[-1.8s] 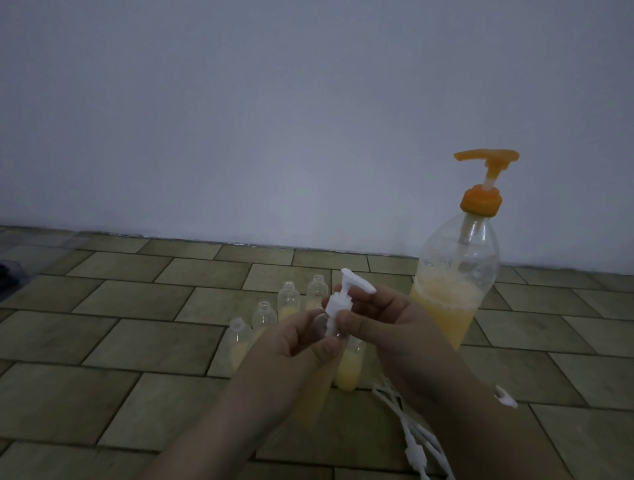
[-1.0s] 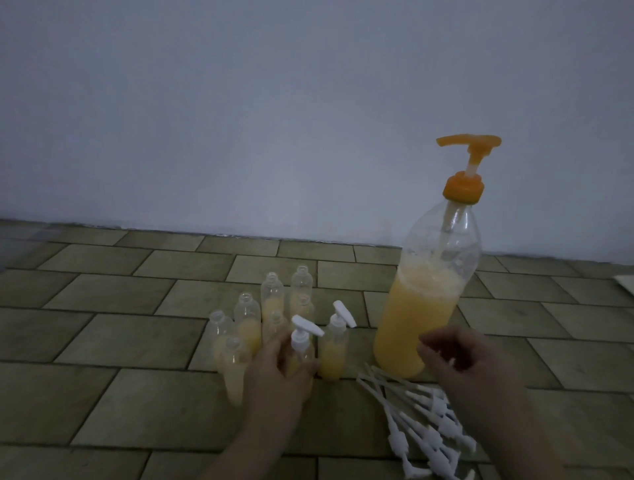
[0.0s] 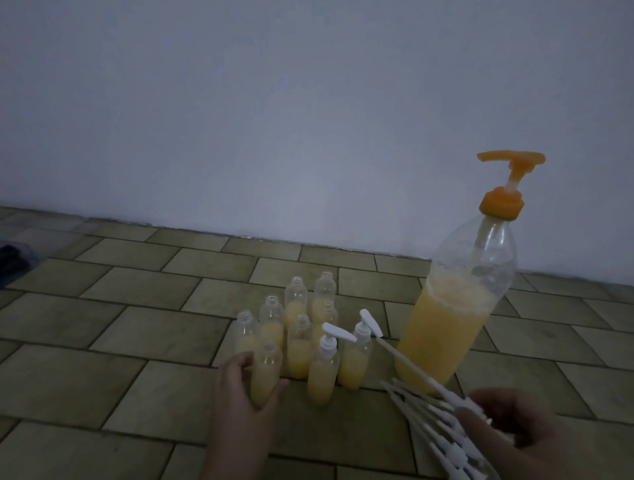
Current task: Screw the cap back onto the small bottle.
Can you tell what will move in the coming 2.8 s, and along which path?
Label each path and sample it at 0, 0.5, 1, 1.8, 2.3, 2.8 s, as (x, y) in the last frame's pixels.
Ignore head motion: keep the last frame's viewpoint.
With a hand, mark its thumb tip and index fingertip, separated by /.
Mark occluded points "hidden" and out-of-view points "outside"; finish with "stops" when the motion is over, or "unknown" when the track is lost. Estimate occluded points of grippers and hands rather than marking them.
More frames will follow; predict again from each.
small clear bottle of yellow liquid: (265, 374) (270, 369) (270, 377) (308, 395) (314, 394) (313, 376)
white pump cap: (462, 406) (424, 350) (422, 343) (334, 304) (343, 303) (341, 290)
left hand: (286, 381)/(258, 352) (291, 373)/(285, 330) (296, 385)/(284, 335) (324, 385)/(337, 342) (336, 372)/(349, 342) (326, 352)/(345, 338)
right hand: (452, 432)/(462, 424) (403, 368)/(416, 351) (413, 375)/(408, 337) (333, 307)/(320, 285) (331, 309)/(328, 302) (332, 302)/(324, 290)

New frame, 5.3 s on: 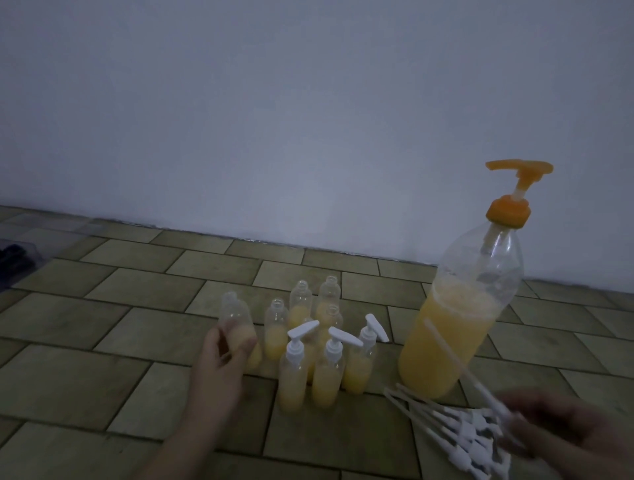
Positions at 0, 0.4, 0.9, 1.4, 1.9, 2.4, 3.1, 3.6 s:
small clear bottle of yellow liquid: (239, 331) (261, 305) (287, 313) (327, 344) (333, 346) (346, 359) (346, 354) (340, 338)
white pump cap: (502, 413) (423, 311) (415, 294) (353, 267) (355, 261) (370, 270) (365, 268) (371, 269)
left hand: (255, 334)/(244, 320) (276, 318)/(260, 287) (296, 328)/(296, 287) (349, 365)/(344, 315) (354, 365)/(357, 319) (373, 391)/(374, 338) (368, 372)/(376, 338) (367, 367)/(356, 305)
right hand: (481, 458)/(489, 428) (423, 322)/(408, 284) (403, 306)/(394, 271) (341, 277)/(344, 250) (359, 267)/(358, 265) (380, 251)/(353, 258) (372, 275)/(354, 265) (372, 287)/(354, 262)

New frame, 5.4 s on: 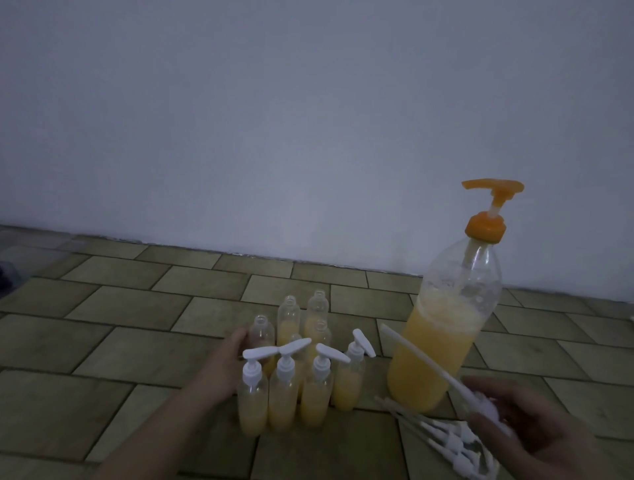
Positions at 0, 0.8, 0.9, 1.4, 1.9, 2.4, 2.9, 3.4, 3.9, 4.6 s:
small clear bottle of yellow liquid: (261, 340) (234, 337) (249, 344) (305, 357) (322, 356) (330, 356) (334, 357) (333, 359) (336, 364) (346, 369)
white pump cap: (480, 406) (418, 324) (410, 324) (365, 302) (368, 292) (371, 292) (379, 298) (365, 287) (365, 292) (377, 301)
left hand: (261, 359)/(263, 338) (259, 359)/(247, 309) (281, 370)/(266, 321) (331, 391)/(320, 318) (344, 391)/(336, 317) (348, 395)/(348, 319) (358, 388)/(347, 321) (354, 373)/(356, 327) (355, 374)/(358, 328) (376, 395)/(371, 347)
right hand: (456, 436)/(463, 395) (417, 343)/(406, 306) (411, 342)/(389, 307) (340, 337)/(351, 273) (368, 339)/(376, 302) (383, 296)/(367, 276) (385, 316)/(366, 299) (374, 298)/(366, 294) (386, 294)/(379, 268) (402, 318)/(371, 296)

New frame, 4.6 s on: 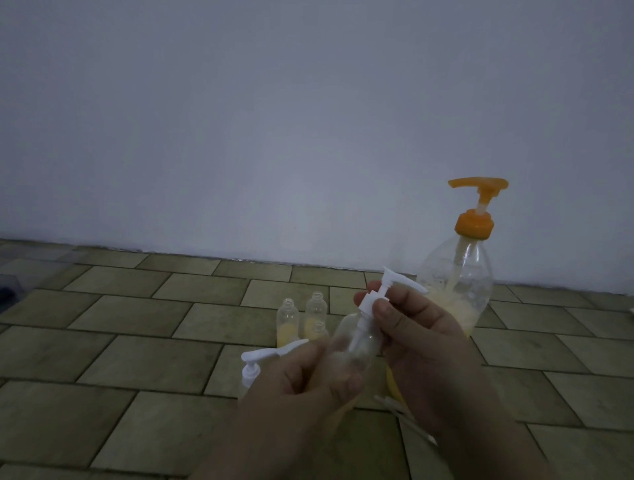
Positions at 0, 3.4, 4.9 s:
small clear bottle of yellow liquid: (344, 368) (236, 380) hidden
white pump cap: (374, 301) (238, 312) (238, 312)

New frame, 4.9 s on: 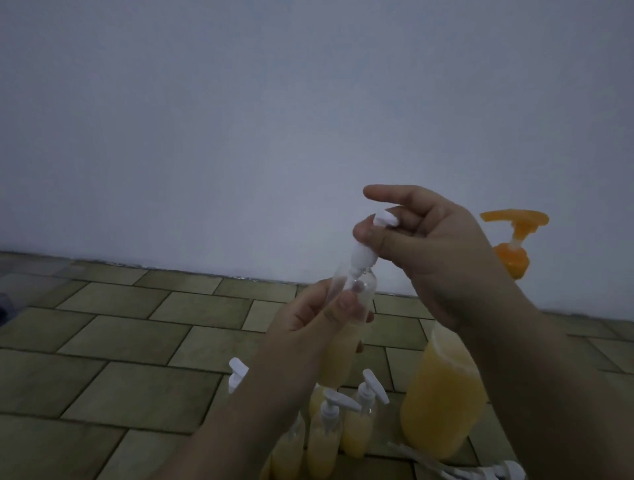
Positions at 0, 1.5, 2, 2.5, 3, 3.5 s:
small clear bottle of yellow liquid: (346, 325) (342, 333) (345, 349) (344, 329) (341, 322) (329, 322)
white pump cap: (369, 247) (371, 237) (376, 245) (368, 243) (362, 242) (356, 239)
left hand: (363, 289)/(379, 299) (345, 268)/(387, 315) (347, 272)/(383, 318) (369, 278)/(381, 314) (368, 279)/(369, 304) (336, 269)/(364, 305)
right hand: (361, 233)/(358, 197) (391, 241)/(364, 238) (358, 252)/(363, 264) (372, 249)/(354, 257) (378, 247)/(354, 247) (382, 256)/(349, 241)

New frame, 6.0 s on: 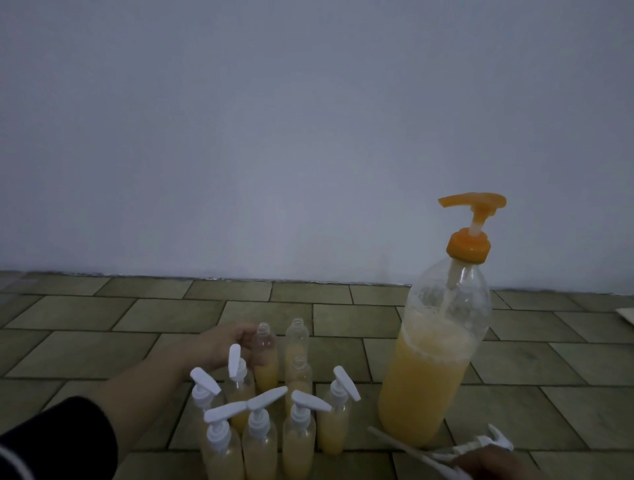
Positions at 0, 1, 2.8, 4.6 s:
small clear bottle of yellow liquid: hidden (257, 337) (315, 360) (317, 371)
white pump cap: hidden (425, 238) (336, 268) (338, 268)

